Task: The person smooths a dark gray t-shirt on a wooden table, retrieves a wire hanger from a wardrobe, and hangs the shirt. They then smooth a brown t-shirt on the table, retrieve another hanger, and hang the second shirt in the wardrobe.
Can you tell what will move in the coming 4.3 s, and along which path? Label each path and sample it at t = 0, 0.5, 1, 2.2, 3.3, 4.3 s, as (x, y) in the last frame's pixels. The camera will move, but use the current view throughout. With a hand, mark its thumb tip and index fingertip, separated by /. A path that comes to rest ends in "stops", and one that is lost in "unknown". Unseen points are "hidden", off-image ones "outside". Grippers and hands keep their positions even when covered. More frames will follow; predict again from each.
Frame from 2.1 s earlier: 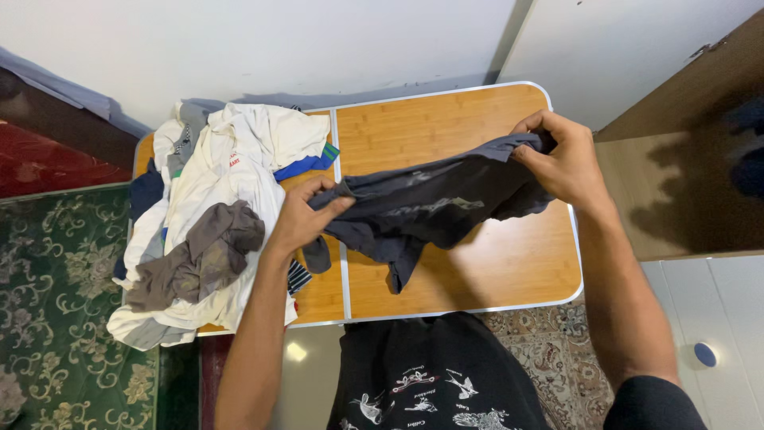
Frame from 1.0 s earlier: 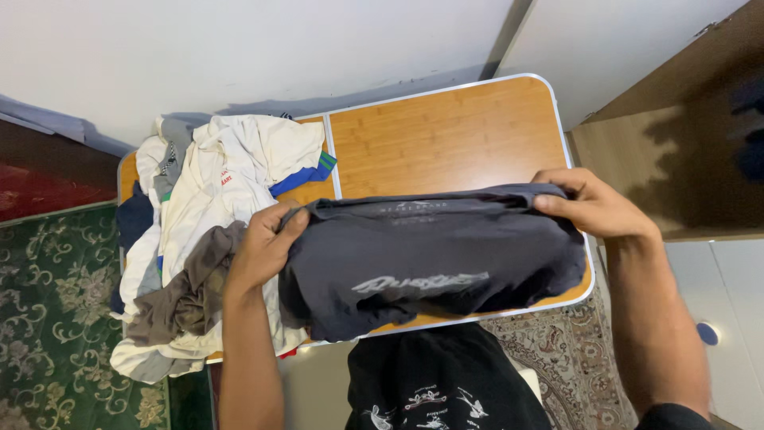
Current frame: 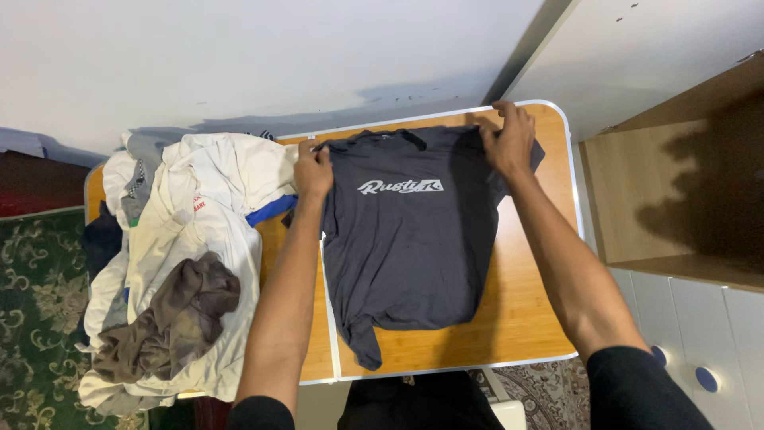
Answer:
dark gray t-shirt with white logo: (408, 225) (408, 233) (403, 249) (403, 269) (410, 277) (415, 326)
left hand: (326, 148)/(317, 142) (386, 288)/(365, 265) (349, 324)/(322, 318) (347, 344)/(342, 343) (325, 360)/(324, 362) (382, 394)/(362, 375)
right hand: (487, 129)/(496, 107) (423, 284)/(429, 256) (469, 302)/(493, 287) (466, 331)/(457, 330) (484, 346)/(491, 348) (467, 389)/(475, 368)

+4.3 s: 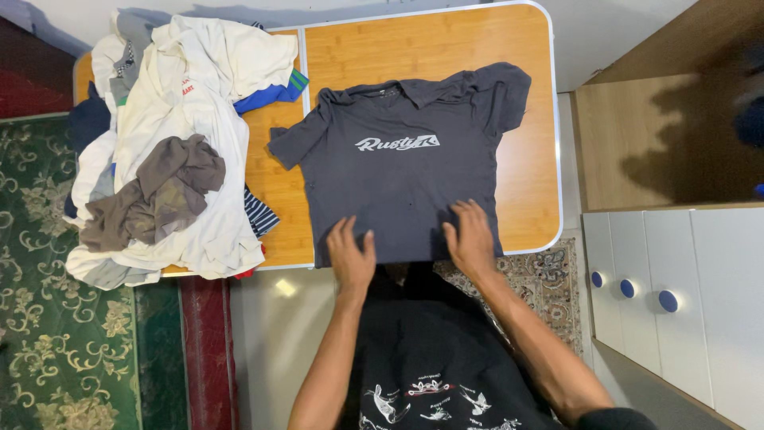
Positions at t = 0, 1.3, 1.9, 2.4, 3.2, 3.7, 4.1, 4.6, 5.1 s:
dark gray t-shirt with white logo: (402, 171) (390, 164) (411, 156) (420, 138) (422, 134) (420, 139) (431, 132) (437, 127) (438, 122)
left hand: (369, 235)/(352, 219) (375, 193)/(351, 171) (401, 174)/(383, 149) (428, 90)/(418, 97) (425, 50)/(419, 54) (429, 48)/(418, 38) (493, 52)/(486, 27) (551, 66)/(550, 54) (550, 39)/(560, 27)
right hand: (447, 225)/(455, 207) (403, 196)/(415, 164) (477, 175)/(495, 145) (521, 102)/(536, 87) (535, 68)/(542, 69) (542, 65)/(556, 56) (550, 82)/(569, 73) (559, 74)/(564, 48) (551, 93)/(549, 95)

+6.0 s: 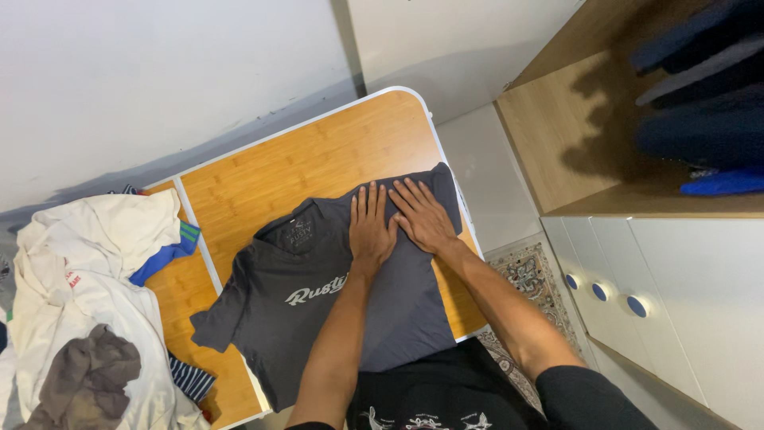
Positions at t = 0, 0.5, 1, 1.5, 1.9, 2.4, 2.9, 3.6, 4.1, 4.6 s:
dark gray t-shirt with white logo: (334, 290) (333, 291) (327, 301) (322, 305) (318, 301) (305, 320) stops
left hand: (396, 215)/(382, 187) (399, 219)/(379, 184) (397, 236)/(378, 208) (310, 325)/(274, 308) (262, 329)/(229, 314) (190, 341)/(190, 347) (163, 322)/(162, 320) (194, 321)/(184, 306) (173, 321)/(166, 319) (269, 361)/(239, 346)
right hand: (395, 215)/(393, 187) (388, 224)/(394, 187) (404, 231)/(414, 199) (376, 270)/(378, 237) (369, 288)/(376, 255) (347, 305)/(358, 276) (257, 306)/(258, 281) (249, 260)/(249, 248) (233, 260)/(235, 251) (288, 336)/(286, 309)

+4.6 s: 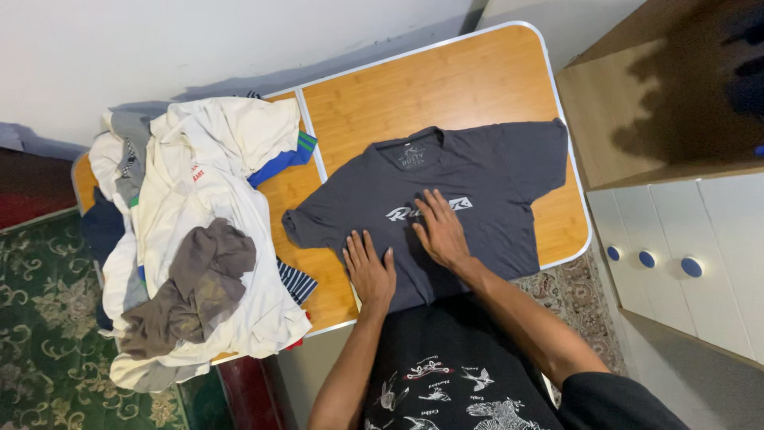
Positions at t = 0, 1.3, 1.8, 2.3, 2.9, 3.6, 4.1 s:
dark gray t-shirt with white logo: (432, 217) (424, 213) (428, 218) (435, 217) (435, 218) (438, 217) (431, 190)
left hand: (390, 249)/(363, 231) (354, 292)/(347, 296) (372, 298)/(350, 297) (467, 266)/(445, 240) (502, 182)/(486, 159) (519, 162)/(499, 129) (479, 212)/(460, 193)
right hand: (415, 226)/(418, 200) (534, 264)/(544, 264) (530, 269)/(546, 252) (498, 266)/(502, 234) (543, 163)/(557, 135) (585, 155)/(604, 130) (574, 203)/(576, 190)

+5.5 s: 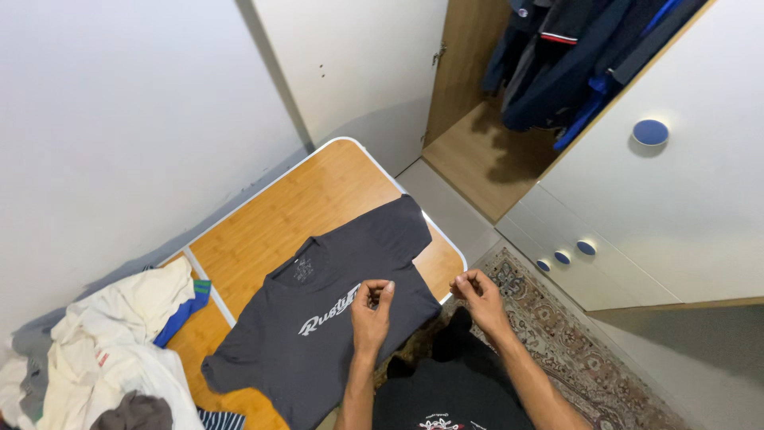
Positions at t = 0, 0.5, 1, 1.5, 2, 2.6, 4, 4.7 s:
left hand: (391, 284)/(390, 286) (467, 234)/(463, 232) (541, 168)/(531, 165) (563, 132)/(548, 127) (555, 61)/(543, 55) outside outside outside
right hand: (459, 278)/(457, 281) (528, 242)/(523, 241) (605, 179)/(596, 174) (623, 146)/(614, 140) (603, 81)/(594, 76) outside outside outside

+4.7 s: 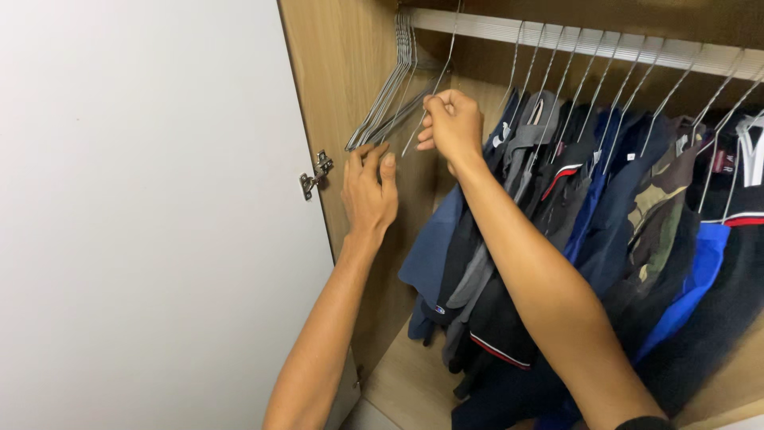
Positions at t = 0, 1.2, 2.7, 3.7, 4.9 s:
wire hanger: (434, 98) outside outside hidden hidden
left hand: (390, 154)/(385, 146) outside unknown
right hand: (428, 98)/(425, 107) outside outside outside unknown

